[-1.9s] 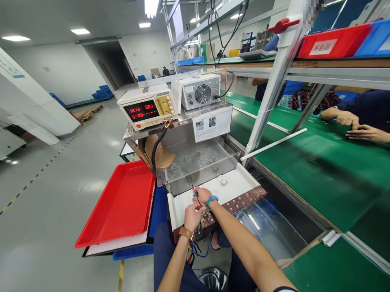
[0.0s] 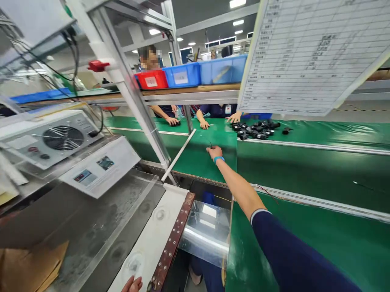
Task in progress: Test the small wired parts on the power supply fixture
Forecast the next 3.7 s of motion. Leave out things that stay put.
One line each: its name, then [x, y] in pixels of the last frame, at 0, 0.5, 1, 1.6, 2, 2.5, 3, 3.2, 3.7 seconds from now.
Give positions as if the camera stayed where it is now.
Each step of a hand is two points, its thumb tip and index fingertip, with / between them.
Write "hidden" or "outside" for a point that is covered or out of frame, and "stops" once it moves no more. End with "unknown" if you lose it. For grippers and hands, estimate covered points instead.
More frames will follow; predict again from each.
small round circuit part with red-black wire: hidden [270, 223] [260, 226] [120, 276] [117, 291] [120, 290] [129, 276] [130, 276] [128, 279]
right hand: [208, 149]/[211, 149] [223, 155]/[224, 154] [261, 232]/[259, 228] [129, 273]/[120, 273] [136, 272]/[125, 286] [140, 268]/[129, 269] [137, 277]/[131, 272] [137, 278]/[131, 272] [137, 279]/[129, 275]

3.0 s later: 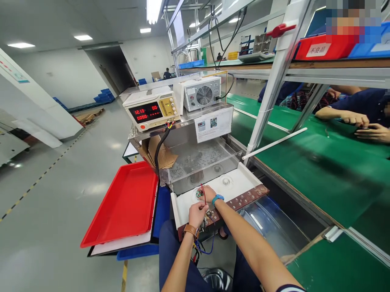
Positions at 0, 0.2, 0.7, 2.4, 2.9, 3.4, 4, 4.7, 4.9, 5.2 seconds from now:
small round circuit part with red-black wire: [200, 193] [200, 193] [199, 194] [338, 159] [340, 148] hidden hidden hidden hidden hidden
small round circuit part with red-black wire: hidden hidden hidden outside outside outside [211, 190] [195, 193] [197, 193] [199, 192]
right hand: [201, 198]/[198, 192] [200, 198]/[198, 192] [201, 198]/[197, 193] [338, 161]/[346, 161] outside outside [211, 193]/[207, 188] [194, 197]/[199, 192] [198, 198]/[198, 192] [199, 197]/[197, 192]

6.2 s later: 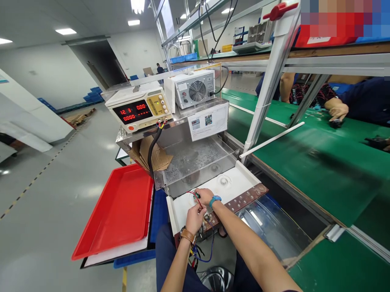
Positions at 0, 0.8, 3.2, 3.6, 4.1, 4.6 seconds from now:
small round circuit part with red-black wire: [197, 195] [195, 198] [342, 143] hidden hidden hidden
small round circuit part with red-black wire: hidden hidden outside outside [195, 200] [187, 202]
right hand: [197, 199]/[195, 194] [196, 201]/[194, 196] outside [369, 234]/[357, 212] [197, 197]/[201, 194] [190, 200]/[196, 194]

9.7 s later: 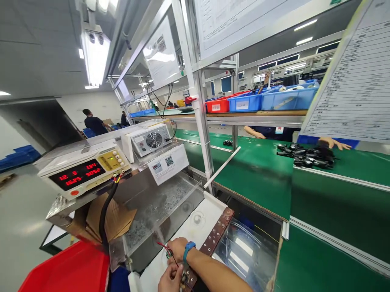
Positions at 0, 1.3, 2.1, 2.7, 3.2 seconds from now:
small round circuit part with red-black wire: [170, 253] [165, 252] [262, 174] [262, 164] hidden
right hand: [168, 262]/[170, 250] [166, 258]/[168, 250] [260, 176]/[263, 173] outside [320, 225]/[329, 234]

